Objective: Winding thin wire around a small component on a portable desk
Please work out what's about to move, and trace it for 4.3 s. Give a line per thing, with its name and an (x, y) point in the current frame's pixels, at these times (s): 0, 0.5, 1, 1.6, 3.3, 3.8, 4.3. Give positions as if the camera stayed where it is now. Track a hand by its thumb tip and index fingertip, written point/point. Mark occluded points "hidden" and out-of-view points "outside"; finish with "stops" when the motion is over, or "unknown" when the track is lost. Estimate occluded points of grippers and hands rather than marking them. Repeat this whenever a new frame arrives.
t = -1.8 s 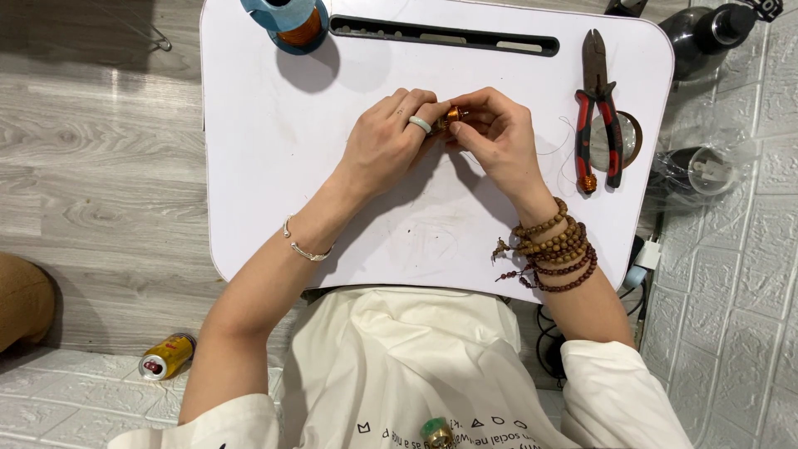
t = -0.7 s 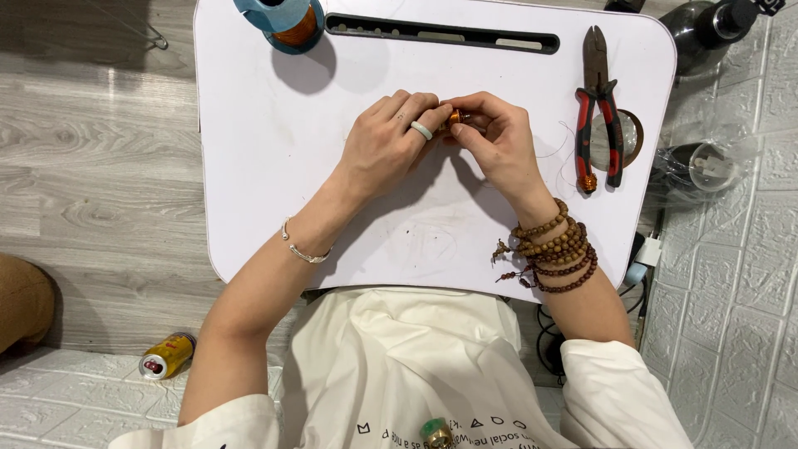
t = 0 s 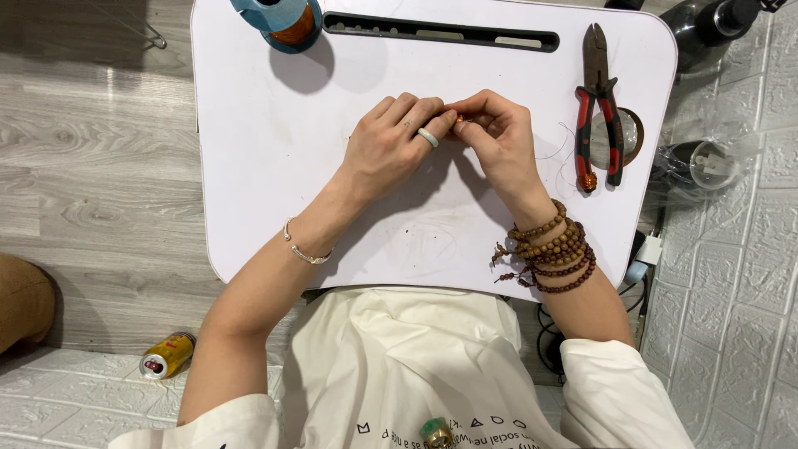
small dark component with copper coil: (458, 120) (456, 126) (445, 108) (434, 90) (419, 81) (424, 81) (433, 68)
left hand: (447, 118)/(449, 114) (443, 136)/(448, 115) (445, 128)/(447, 96) (432, 111)/(431, 77) (418, 99)/(414, 73) (421, 99)/(418, 75) (430, 88)/(426, 57)
right hand: (458, 124)/(450, 111) (472, 110)/(449, 99) (453, 127)/(443, 105) (443, 119)/(443, 97) unknown

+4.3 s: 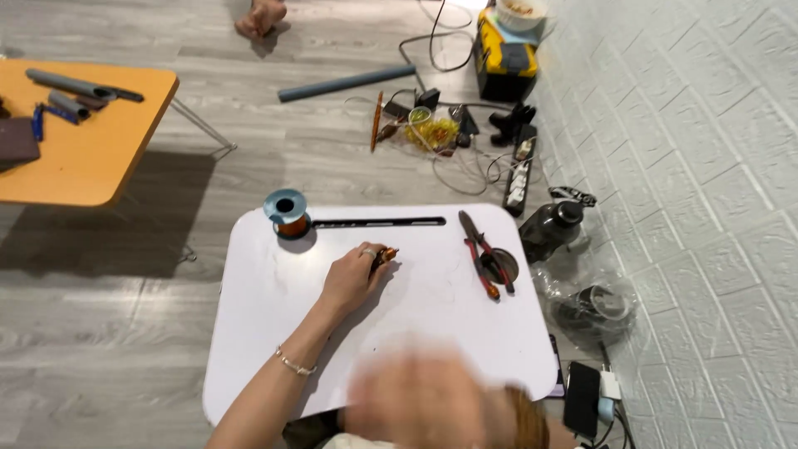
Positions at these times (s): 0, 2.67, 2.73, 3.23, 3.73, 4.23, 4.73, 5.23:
small dark component with copper coil: (387, 254) (394, 290) stops
left hand: (386, 265)/(382, 249) (392, 298)/(391, 282) stops

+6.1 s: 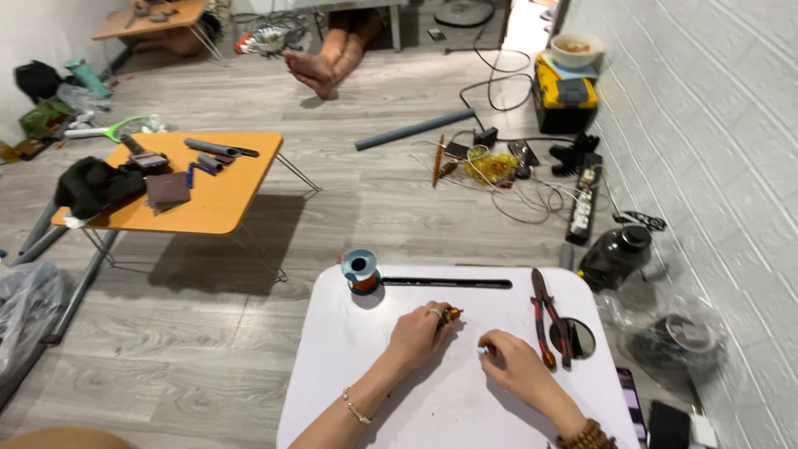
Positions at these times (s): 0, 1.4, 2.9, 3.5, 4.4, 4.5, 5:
small dark component with copper coil: (451, 314) (464, 337) (470, 324) (477, 327) (477, 330) (477, 338) (480, 339)
left hand: (450, 325)/(446, 309) (462, 350)/(462, 332) (465, 338)/(471, 317) (470, 340)/(472, 322) (477, 340)/(472, 324) (480, 348)/(474, 331) (482, 351)/(477, 331)
right hand: (484, 360)/(481, 352) (479, 370)/(475, 360) outside outside (530, 367)/(524, 343) (531, 370)/(528, 344) (513, 374)/(517, 344)

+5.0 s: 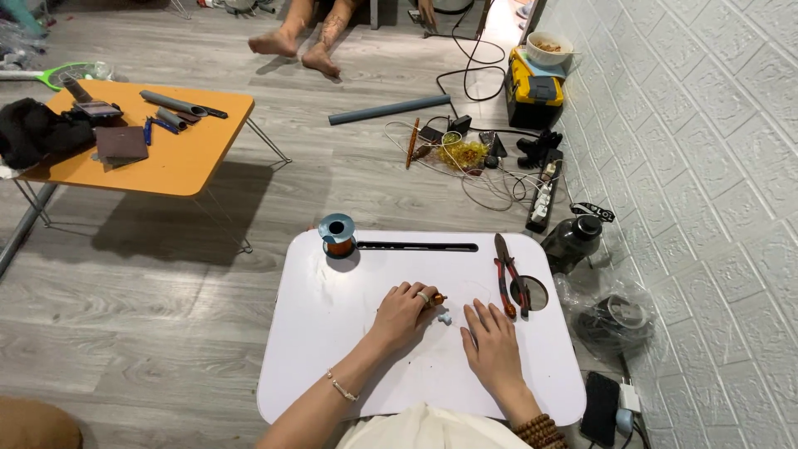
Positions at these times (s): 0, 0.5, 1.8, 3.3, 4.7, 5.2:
small dark component with copper coil: (436, 299) (436, 299) (431, 296) (430, 291) (428, 295) (415, 288)
small light blue earbud: (444, 318) (444, 318) (444, 318) (439, 310) (515, 319) hidden
left hand: (437, 310)/(434, 292) (435, 309)/(434, 290) (432, 308)/(431, 290) (428, 304)/(431, 285) (431, 304)/(429, 288) (414, 301)/(416, 282)
right hand: (463, 331)/(468, 305) (466, 330)/(467, 311) (465, 327)/(465, 311) (449, 327)/(446, 313) (515, 330)/(517, 313) unknown

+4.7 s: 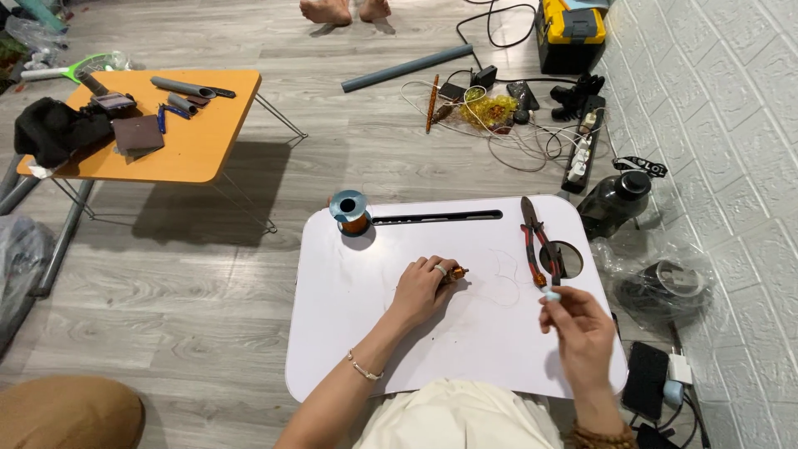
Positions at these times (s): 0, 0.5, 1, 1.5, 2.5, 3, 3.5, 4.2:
small dark component with copper coil: (455, 273) (440, 266) (461, 266) (457, 267) (462, 268) (464, 271) (459, 271) (426, 246)
left hand: (458, 283)/(455, 265) (440, 279)/(442, 259) (460, 279)/(462, 258) (457, 278)/(458, 258) (460, 280)/(462, 260) (461, 283)/(465, 263) (459, 282)/(461, 263) (433, 254)/(431, 241)

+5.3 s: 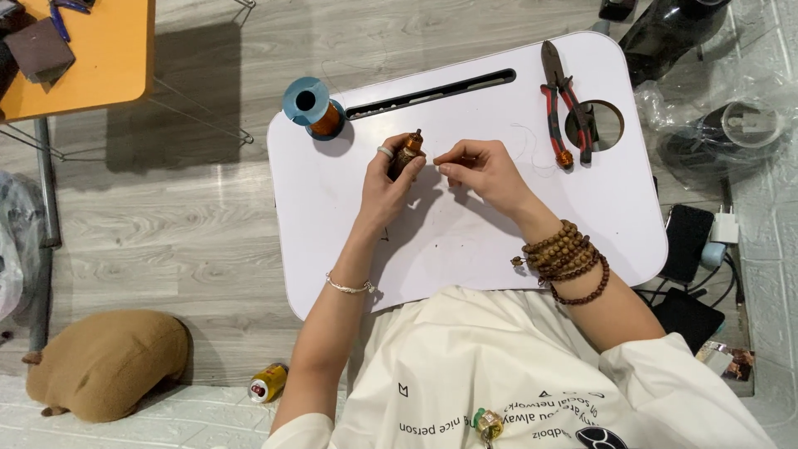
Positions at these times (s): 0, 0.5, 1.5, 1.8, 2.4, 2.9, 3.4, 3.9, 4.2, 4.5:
small dark component with copper coil: (410, 147) (378, 138) (395, 147) (415, 156) (431, 156) (438, 169) (445, 178) (451, 180) (444, 178) (441, 163)
left hand: (422, 158)/(416, 137) (389, 139)/(387, 133) (413, 150)/(399, 137) (435, 162)/(422, 146) (440, 168)/(433, 145) (443, 182)/(435, 159) (451, 190)/(442, 169) (449, 192)/(441, 171) (447, 187)/(439, 161) (437, 177)/(431, 149)
right hand: (440, 171)/(438, 165) (448, 158)/(442, 167) (467, 147)/(465, 125) (443, 158)/(435, 140) (451, 167)/(447, 162) (451, 177)/(446, 174) (447, 169)/(445, 170) (453, 168)/(451, 165) stops

